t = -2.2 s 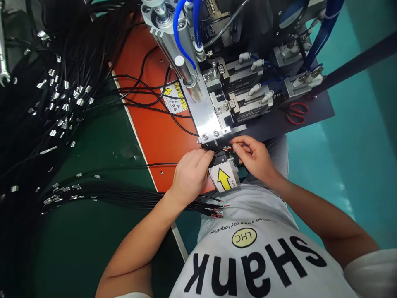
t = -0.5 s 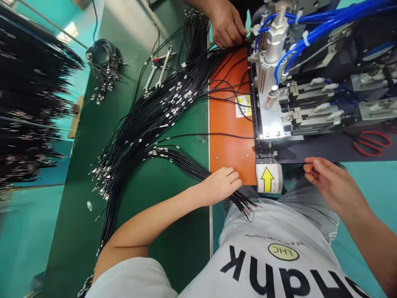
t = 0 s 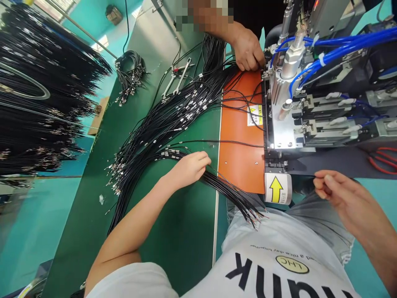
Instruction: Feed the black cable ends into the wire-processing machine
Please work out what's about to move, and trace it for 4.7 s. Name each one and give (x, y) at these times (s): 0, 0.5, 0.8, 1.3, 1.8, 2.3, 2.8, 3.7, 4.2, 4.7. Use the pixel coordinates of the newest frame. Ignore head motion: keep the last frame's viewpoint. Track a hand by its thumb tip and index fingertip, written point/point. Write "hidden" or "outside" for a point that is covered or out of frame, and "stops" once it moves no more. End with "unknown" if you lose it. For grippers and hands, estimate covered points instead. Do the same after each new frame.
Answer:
black cable with white label: (208, 141) (207, 140) (210, 118) (222, 113) stops
black cable with white label: hidden (211, 160) (214, 161) (221, 158) (226, 157) (227, 160) (224, 160) (226, 159) (222, 159) (221, 159)
left hand: (203, 165)/(210, 167) (199, 149)/(202, 144) (200, 131)/(201, 131) (266, 186)/(269, 183) (281, 179)/(286, 178) (281, 178)/(283, 176) (280, 177)/(281, 175) (284, 171)/(282, 172) (278, 168)/(276, 169) (278, 169)/(274, 168)
right hand: (328, 178)/(318, 176) (245, 200)/(234, 188) (252, 197)/(244, 197) (272, 196)/(268, 179) (295, 175)/(291, 177) (290, 176)/(288, 177) (286, 175)/(287, 176) (284, 175)/(284, 179) (279, 172)/(280, 176) (278, 173)/(279, 176)

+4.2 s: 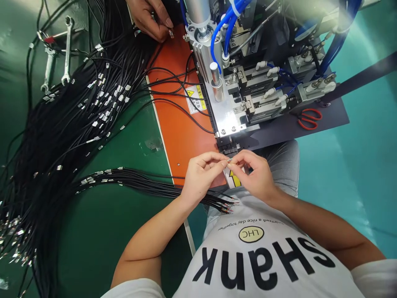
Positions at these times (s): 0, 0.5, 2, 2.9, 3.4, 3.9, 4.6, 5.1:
black cable with white label: (156, 175) (155, 175) (155, 177) (158, 177) (157, 178) (160, 167) (164, 152) (165, 151)
left hand: (228, 162)/(228, 162) (228, 164)/(224, 162) (231, 167)/(228, 167) (234, 170)/(231, 171) (231, 167)/(229, 167) (219, 169)/(223, 163) (214, 156)/(225, 148) (214, 156)/(226, 148)
right hand: (231, 165)/(232, 168) (230, 165)/(232, 169) (232, 164)/(233, 164) (234, 164)/(236, 168) (236, 164)/(236, 168) (244, 161)/(246, 165) (240, 142)/(243, 146) (240, 142)/(243, 146)

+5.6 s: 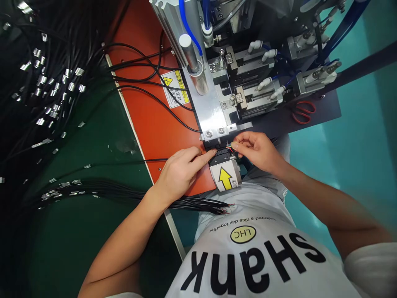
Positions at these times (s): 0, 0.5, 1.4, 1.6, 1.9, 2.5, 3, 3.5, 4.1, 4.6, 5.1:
left hand: (201, 162)/(214, 152) (201, 161)/(215, 151) (202, 161)/(216, 151) (202, 161)/(216, 151) (204, 162)/(216, 151) (202, 161)/(215, 151) (203, 161)/(215, 151) (203, 161)/(215, 151) (203, 160)/(213, 151) (201, 163)/(209, 155) (195, 178)/(198, 158)
right hand: (231, 144)/(234, 148) (232, 145)/(235, 147) (231, 144)/(234, 147) (231, 144)/(233, 147) (231, 144)/(233, 146) (229, 144)/(230, 146) (234, 142)/(235, 147) (237, 151)/(234, 153) (240, 150)/(234, 144) (229, 142)/(232, 149) (231, 141)/(233, 149)

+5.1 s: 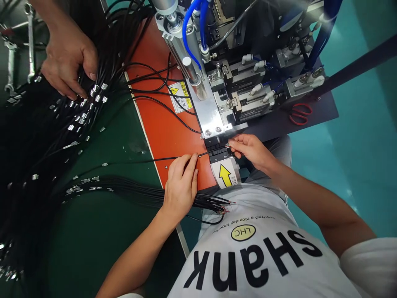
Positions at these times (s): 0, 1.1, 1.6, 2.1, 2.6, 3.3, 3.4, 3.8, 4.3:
black cable with white label: (148, 161) (125, 134) (131, 109) stops
black cable with white label: hidden hidden hidden hidden (106, 189) (63, 201) (83, 188) (129, 180) (129, 181)
left hand: (197, 173)/(199, 155) (103, 147)/(107, 145) (152, 198)/(156, 190) (162, 211)/(169, 203) (106, 187)/(104, 187) (40, 195)/(61, 197) (59, 183)/(75, 188) (198, 181)/(204, 175) (217, 182)/(221, 169)
right hand: (229, 140)/(231, 147) (265, 150)/(259, 152) (269, 152)/(262, 152) (253, 177)/(242, 173) (206, 212)/(198, 213) (145, 217)/(137, 210) (169, 212)/(163, 213) (221, 195)/(213, 174) (225, 173)/(223, 177)

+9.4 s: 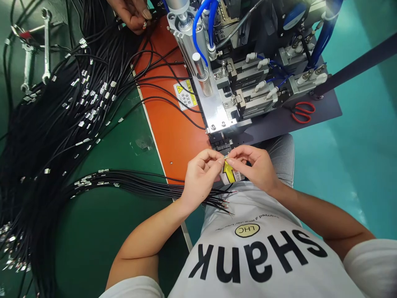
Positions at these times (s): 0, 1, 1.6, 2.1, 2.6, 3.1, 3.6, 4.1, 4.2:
black cable with white label: (152, 175) (152, 176) (152, 173) (152, 153) (154, 151) stops
left hand: (226, 158)/(222, 163) (225, 159)/(223, 163) (227, 163)/(225, 159) (212, 152)/(223, 146) (214, 151)/(223, 142) (215, 150)/(224, 142) stops
right hand: (228, 161)/(228, 161) (230, 160)/(229, 161) (234, 156)/(234, 161) (233, 138)/(235, 142) stops

